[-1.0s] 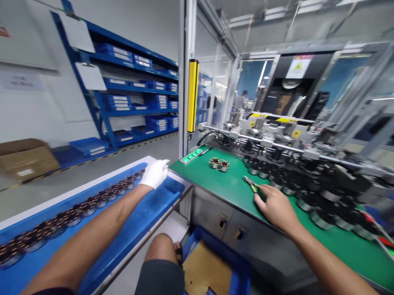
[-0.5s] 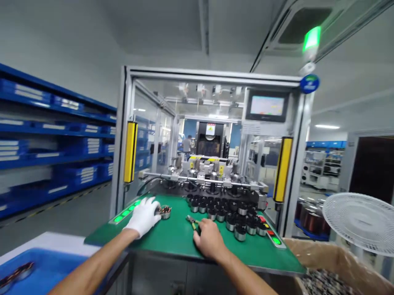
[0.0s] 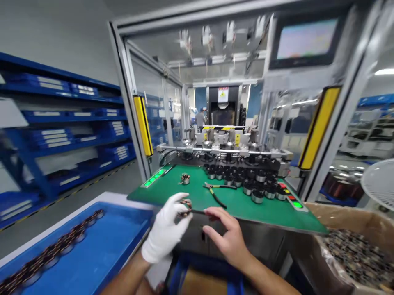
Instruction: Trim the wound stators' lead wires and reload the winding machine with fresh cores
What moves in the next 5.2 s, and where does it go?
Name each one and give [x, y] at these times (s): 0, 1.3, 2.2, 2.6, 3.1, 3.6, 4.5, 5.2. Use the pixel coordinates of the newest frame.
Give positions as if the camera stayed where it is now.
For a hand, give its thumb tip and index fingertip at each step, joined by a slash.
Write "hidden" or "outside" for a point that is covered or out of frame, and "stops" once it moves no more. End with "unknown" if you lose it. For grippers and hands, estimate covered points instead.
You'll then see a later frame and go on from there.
copper-wound stator: [184, 207] [206, 249] [214, 271] [216, 275] [208, 267] [207, 269] [206, 278] [213, 284]
left hand: [183, 210]/[183, 209] [210, 268]/[208, 248] [218, 277]/[212, 245] [219, 287]/[219, 244] [217, 275]/[213, 250] [215, 277]/[211, 252] [213, 265]/[213, 253] [222, 272]/[221, 271]
right hand: [204, 223]/[204, 211] outside [222, 264]/[227, 269] [221, 275]/[218, 259] [228, 277]/[228, 265] [223, 278]/[224, 277] [226, 266]/[223, 270] [219, 294]/[214, 293]

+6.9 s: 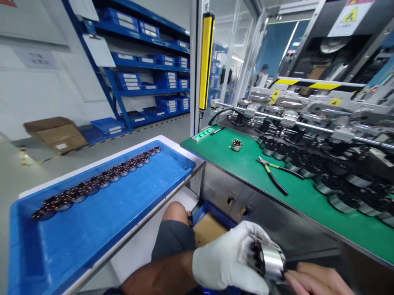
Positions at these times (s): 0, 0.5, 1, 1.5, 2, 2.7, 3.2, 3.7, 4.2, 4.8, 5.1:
copper-wound stator: [267, 260] [262, 263] [266, 274] [276, 247] [280, 256] [263, 228] [259, 230] [240, 225] [240, 220] [249, 226] [246, 225]
cutting pliers with green-black handles: [272, 170] [272, 170] [272, 170] [272, 170] [272, 170] [272, 170] [272, 170] [270, 169] [261, 272] [264, 275] [266, 266]
left hand: outside/[270, 248] outside/[277, 270] [253, 230]/[269, 282] [255, 263]/[254, 221] [264, 274]/[284, 238] [249, 235]/[263, 221] [252, 238]/[251, 222] [238, 234]/[239, 221] [236, 230]/[242, 217] [241, 235]/[250, 223] [238, 232]/[248, 221]

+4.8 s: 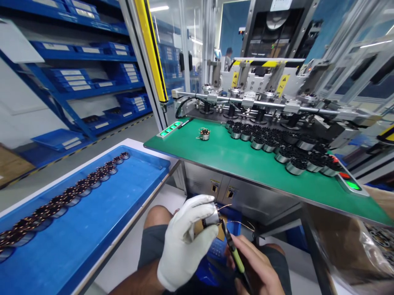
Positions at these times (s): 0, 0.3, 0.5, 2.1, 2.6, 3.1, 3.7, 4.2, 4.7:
copper-wound stator: [210, 216] [210, 215] [210, 214] [125, 186] [122, 165] hidden hidden hidden hidden
copper-wound stator: [204, 134] [204, 134] [204, 134] [204, 134] [204, 134] [204, 134] [204, 137] [241, 204] [233, 212]
cutting pliers with green-black handles: [235, 254] [239, 243] [241, 255] [239, 170] [232, 154] [230, 153] [238, 151] stops
left hand: [210, 225]/[213, 212] [209, 222]/[214, 209] [208, 222]/[208, 199] [133, 185]/[130, 182] [143, 172]/[137, 167] [141, 141]/[137, 140] [208, 144]/[204, 139] [226, 214]/[244, 204] [236, 223]/[234, 223]
right hand: [234, 274]/[225, 236] [241, 265]/[232, 234] [241, 276]/[223, 244] [240, 188]/[235, 165] [232, 162]/[236, 155] [232, 158]/[234, 152] [236, 153]/[239, 151] [240, 228]/[241, 225] [259, 288]/[248, 278]

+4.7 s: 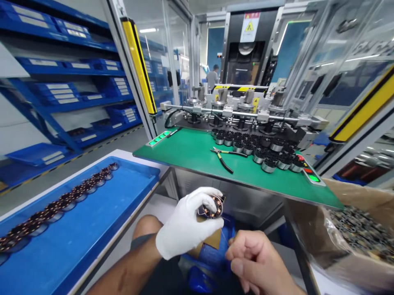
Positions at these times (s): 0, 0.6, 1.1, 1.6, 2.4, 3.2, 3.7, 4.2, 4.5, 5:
copper-wound stator: [212, 206] [215, 219] [214, 227] [213, 229] [207, 229] [211, 240] [210, 231] [217, 224] [215, 221] [215, 235]
left hand: [215, 216]/[211, 214] [218, 226]/[216, 205] [212, 231]/[209, 206] [214, 235]/[217, 210] [213, 233]/[214, 231] [216, 230]/[221, 226] [219, 222]/[222, 210] [222, 233]/[212, 195] [211, 235]/[219, 222] [211, 228]/[217, 236]
right hand: [228, 263]/[224, 261] [231, 232]/[231, 236] [235, 214]/[233, 230] [242, 212]/[239, 217] [225, 225]/[226, 236] [219, 266]/[211, 235] [225, 244]/[222, 247] [236, 231]/[231, 238] [234, 229]/[228, 233] [229, 233]/[224, 235]

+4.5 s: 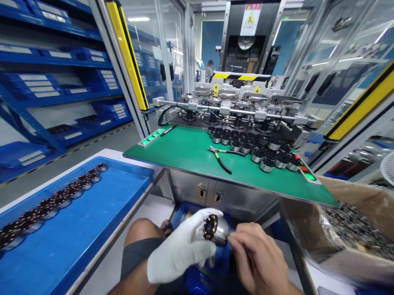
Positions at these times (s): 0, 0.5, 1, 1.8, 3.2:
copper-wound stator: [216, 229] [217, 246] [216, 255] [214, 223] [189, 214]
left hand: [213, 246]/[220, 229] [212, 238]/[218, 244] unknown
right hand: [237, 237]/[232, 242] [233, 243]/[228, 245] [233, 239]/[229, 247] [237, 224]/[233, 232] [216, 166]/[222, 155]

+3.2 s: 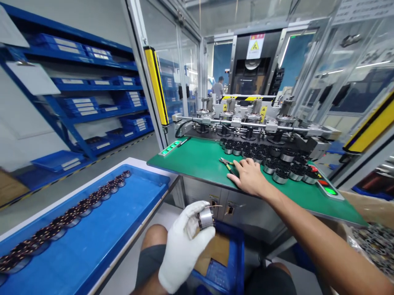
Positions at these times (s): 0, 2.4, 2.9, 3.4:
copper-wound stator: [205, 218] [210, 238] [196, 244] [134, 192]
cutting pliers with green-black handles: [230, 166] hidden [234, 252] [226, 180]
left hand: [210, 228]/[203, 206] [215, 254]/[210, 228] [201, 256]/[200, 237] [139, 192]/[138, 188]

